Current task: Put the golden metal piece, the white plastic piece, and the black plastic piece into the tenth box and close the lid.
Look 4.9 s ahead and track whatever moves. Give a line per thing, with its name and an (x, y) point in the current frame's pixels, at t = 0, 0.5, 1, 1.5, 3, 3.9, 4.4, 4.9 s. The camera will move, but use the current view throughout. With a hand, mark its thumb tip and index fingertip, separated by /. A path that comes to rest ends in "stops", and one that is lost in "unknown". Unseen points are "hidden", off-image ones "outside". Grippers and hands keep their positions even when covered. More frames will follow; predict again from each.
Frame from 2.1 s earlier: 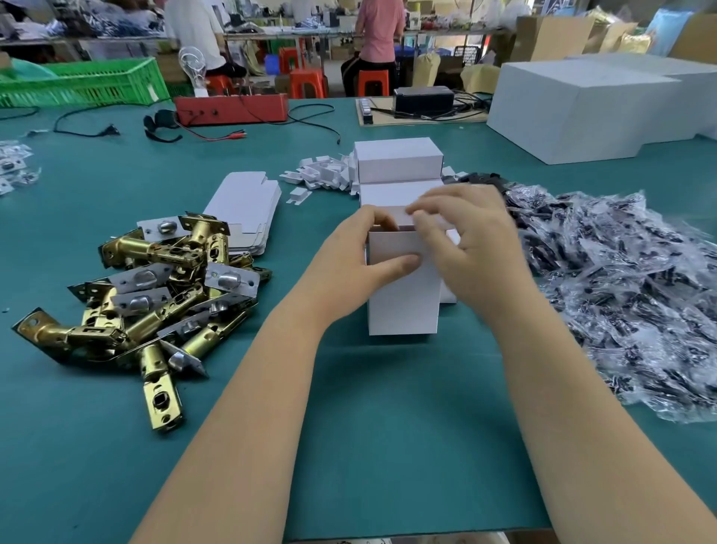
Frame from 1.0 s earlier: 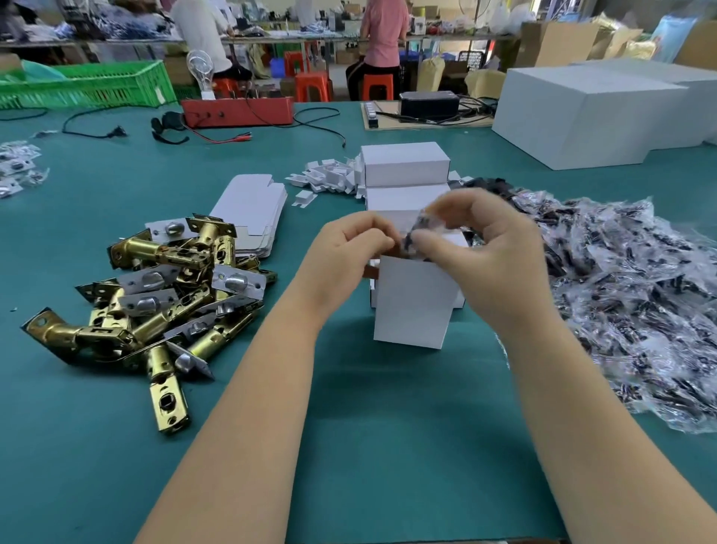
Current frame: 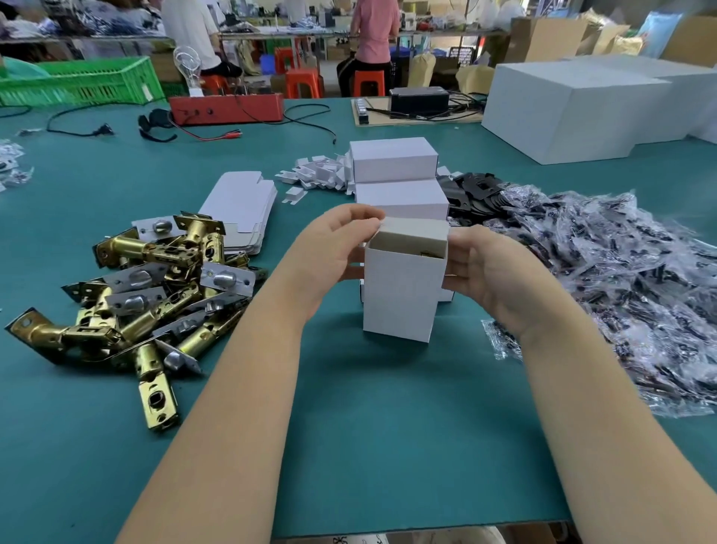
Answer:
white cardboard box: (403, 286) (407, 290) (404, 285) (404, 285) (404, 283) (388, 217) (406, 180) (403, 180)
left hand: (375, 225)/(389, 220) (370, 248)/(403, 239) (388, 229)/(398, 220) (386, 245)/(398, 228) (386, 263)/(401, 238) (331, 205)/(326, 207) (384, 216)/(356, 174) (333, 174)/(330, 172)
right hand: (437, 233)/(412, 237) (436, 255)/(412, 249) (420, 233)/(414, 219) (423, 235)/(413, 222) (414, 264)/(413, 241) (381, 265)/(445, 183) (437, 183)/(453, 156) (458, 158)/(434, 161)

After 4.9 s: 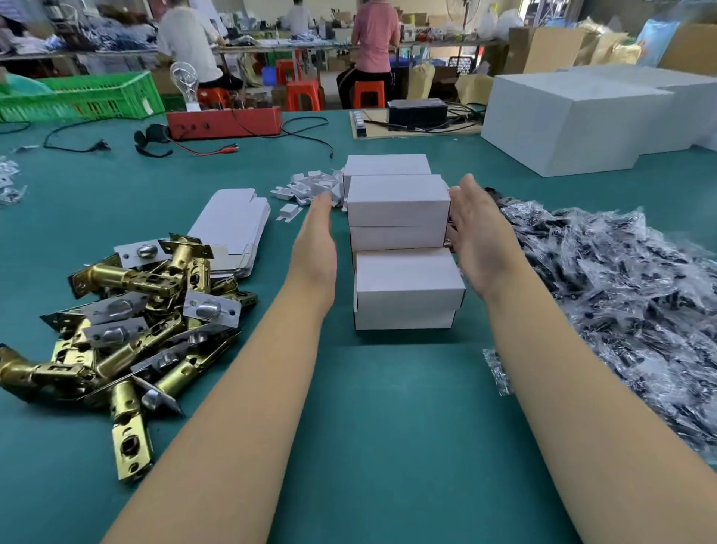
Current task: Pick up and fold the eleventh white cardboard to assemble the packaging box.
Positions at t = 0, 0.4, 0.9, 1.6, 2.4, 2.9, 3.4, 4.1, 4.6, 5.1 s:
white cardboard box: (398, 201) (399, 201) (416, 204) stops
white cardboard box blank: (231, 220) (231, 220) (230, 209) (225, 216) (349, 297) (356, 324) (363, 353) (404, 294) (419, 297) (393, 311)
left hand: (325, 196)/(323, 191) (344, 173)/(368, 184) (246, 256)/(258, 230) (260, 211)/(267, 215) (315, 235)/(387, 241) unknown
right hand: (455, 178)/(430, 180) (454, 151)/(424, 168) (497, 243)/(476, 247) (485, 243)/(464, 253) (394, 285)/(385, 257) unknown

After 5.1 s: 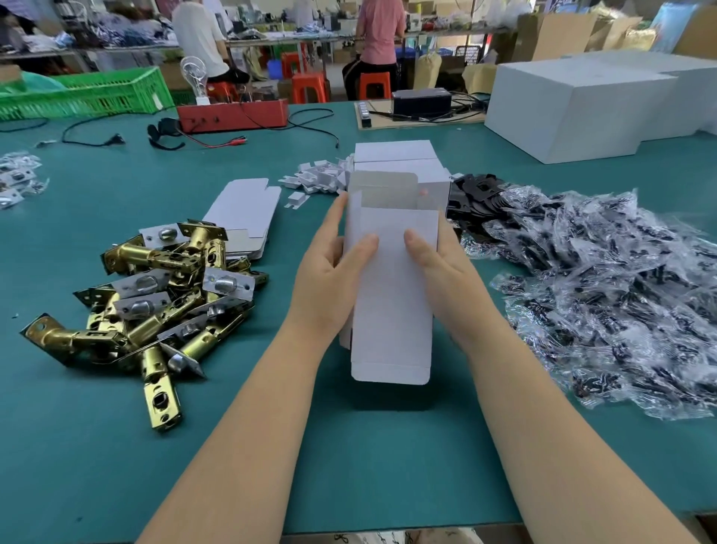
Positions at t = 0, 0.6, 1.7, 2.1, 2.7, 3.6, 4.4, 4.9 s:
white cardboard box blank: (392, 278) (396, 300) (408, 322) (402, 327) (401, 332) (374, 260) (374, 286) (380, 291)
left hand: (376, 236)/(352, 182) (345, 209)/(377, 234) (370, 250)/(393, 231) (354, 252)/(377, 236) (358, 245)/(374, 236) (332, 250)/(360, 250) (340, 221)/(341, 265) (358, 231)/(350, 266)
right hand: (401, 229)/(402, 201) (395, 241)/(399, 220) (378, 266)/(393, 246) (375, 276)/(382, 254) (368, 279)/(380, 254) (404, 267)/(385, 210) (408, 227)/(388, 217) (428, 247)/(404, 198)

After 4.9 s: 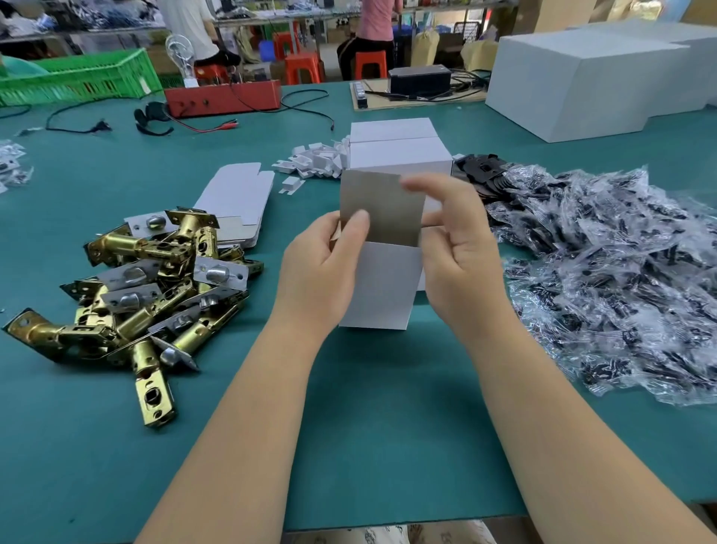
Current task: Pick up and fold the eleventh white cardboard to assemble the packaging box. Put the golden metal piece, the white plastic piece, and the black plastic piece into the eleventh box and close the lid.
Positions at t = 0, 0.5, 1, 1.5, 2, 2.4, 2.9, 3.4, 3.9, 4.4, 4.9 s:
white cardboard box blank: (380, 278) (380, 283) (387, 285) (379, 288) (371, 287) (368, 285) stops
brass door latch: (216, 278) (216, 278) (216, 278) (216, 278) (216, 278) (224, 271) (233, 262) (313, 145) (359, 195) hidden hidden
left hand: (356, 215)/(347, 253) (351, 236)/(341, 171) (347, 222)/(370, 235) (335, 224)/(361, 241) (326, 208)/(365, 227) (261, 255)/(260, 254) (275, 242)/(252, 242) (317, 67)/(319, 92) (371, 141)/(358, 158) (293, 173)/(297, 191) (319, 188)/(300, 177)
right hand: (430, 230)/(404, 177) (389, 228)/(396, 176) (378, 233)/(387, 243) (376, 231)/(381, 241) (380, 239)/(382, 235) (380, 240)/(379, 236) (375, 241)/(377, 235) (364, 249)/(381, 216) (360, 253)/(391, 205) (371, 257)/(378, 226) (394, 252)/(379, 246)

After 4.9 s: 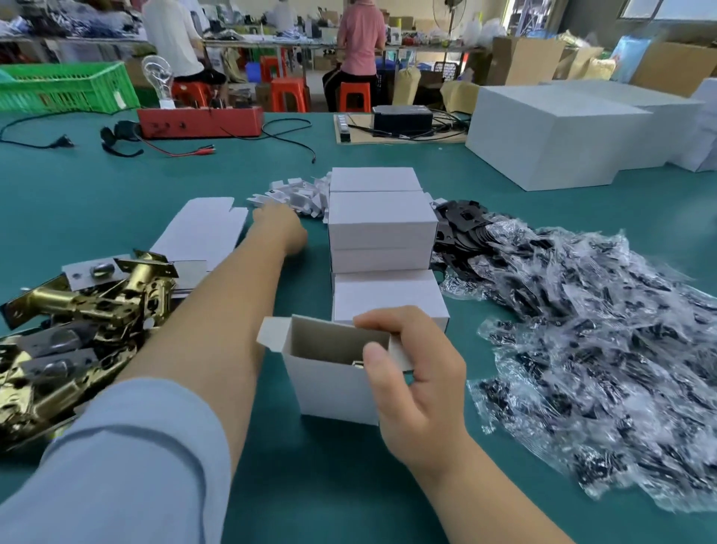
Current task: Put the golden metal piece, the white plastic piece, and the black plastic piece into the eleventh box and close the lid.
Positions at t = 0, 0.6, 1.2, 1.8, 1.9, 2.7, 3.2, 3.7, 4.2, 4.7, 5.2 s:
white cardboard box blank: (338, 374) (337, 370) (337, 377) (341, 377) (342, 374) (341, 367) (341, 368) (338, 371) (344, 370) (341, 374) (359, 357)
black strike plate: hidden hidden hidden hidden hidden hidden hidden hidden (468, 210) (342, 292) (384, 258)
left hand: (296, 229)/(275, 215) (298, 222)/(296, 220) (315, 325)/(348, 278) (357, 358)/(368, 308) (363, 358)/(367, 311) (360, 350)/(358, 309) (362, 350)/(360, 310) (361, 344)/(359, 310) (347, 302)/(362, 304) (341, 316)/(369, 299) (384, 296)/(313, 255)
right hand: (374, 336)/(357, 322) (371, 320)/(352, 306) (377, 314)/(356, 308) (431, 291)/(406, 277) (507, 253)/(499, 245) (430, 242)/(443, 228) (430, 245)/(440, 238) (451, 226)/(451, 245) (479, 207)/(470, 210) (349, 272)/(334, 259) (404, 248)/(392, 229)

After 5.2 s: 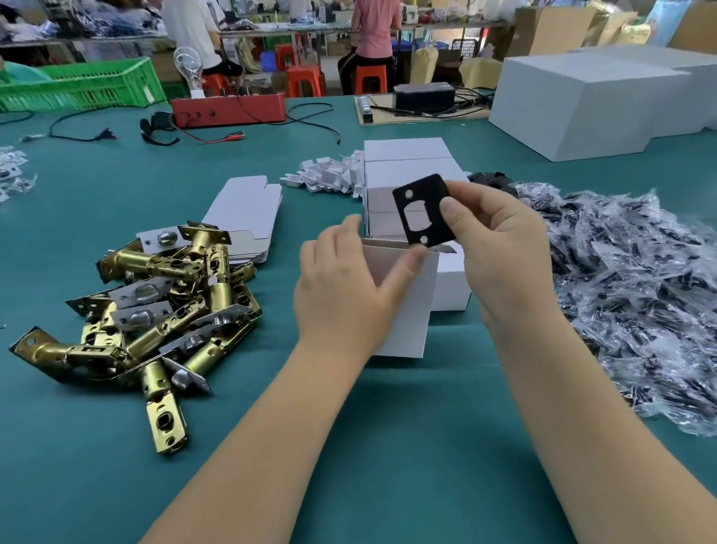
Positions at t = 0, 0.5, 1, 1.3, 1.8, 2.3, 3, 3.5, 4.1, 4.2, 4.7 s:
white cardboard box blank: (401, 303) (416, 299) (401, 315) (397, 323) (394, 319) (393, 319) (400, 322) (397, 322) (404, 324) (403, 321) (386, 307)
black strike plate: (425, 211) (413, 239) hidden hidden hidden hidden hidden hidden hidden hidden hidden
small clear bag of screws: hidden hidden hidden hidden hidden (492, 309) (382, 251) (385, 264) hidden hidden hidden
left hand: (426, 244)/(356, 216) (453, 289)/(367, 198) (401, 244)/(394, 249) (381, 257)/(394, 269) (362, 266)/(406, 256) (345, 260)/(401, 244) (374, 252)/(404, 248) (364, 256)/(392, 237) (369, 279)/(388, 234) (370, 279)/(383, 230) (357, 294)/(366, 207)
right hand: (442, 202)/(433, 181) (429, 217)/(414, 209) (512, 238)/(495, 233) (526, 285)/(515, 282) (472, 308)/(508, 306) (487, 320)/(497, 310) (388, 247)/(402, 231) (395, 247)/(390, 250) (471, 268)/(441, 251) (466, 298)/(445, 285) (425, 226)/(421, 266)

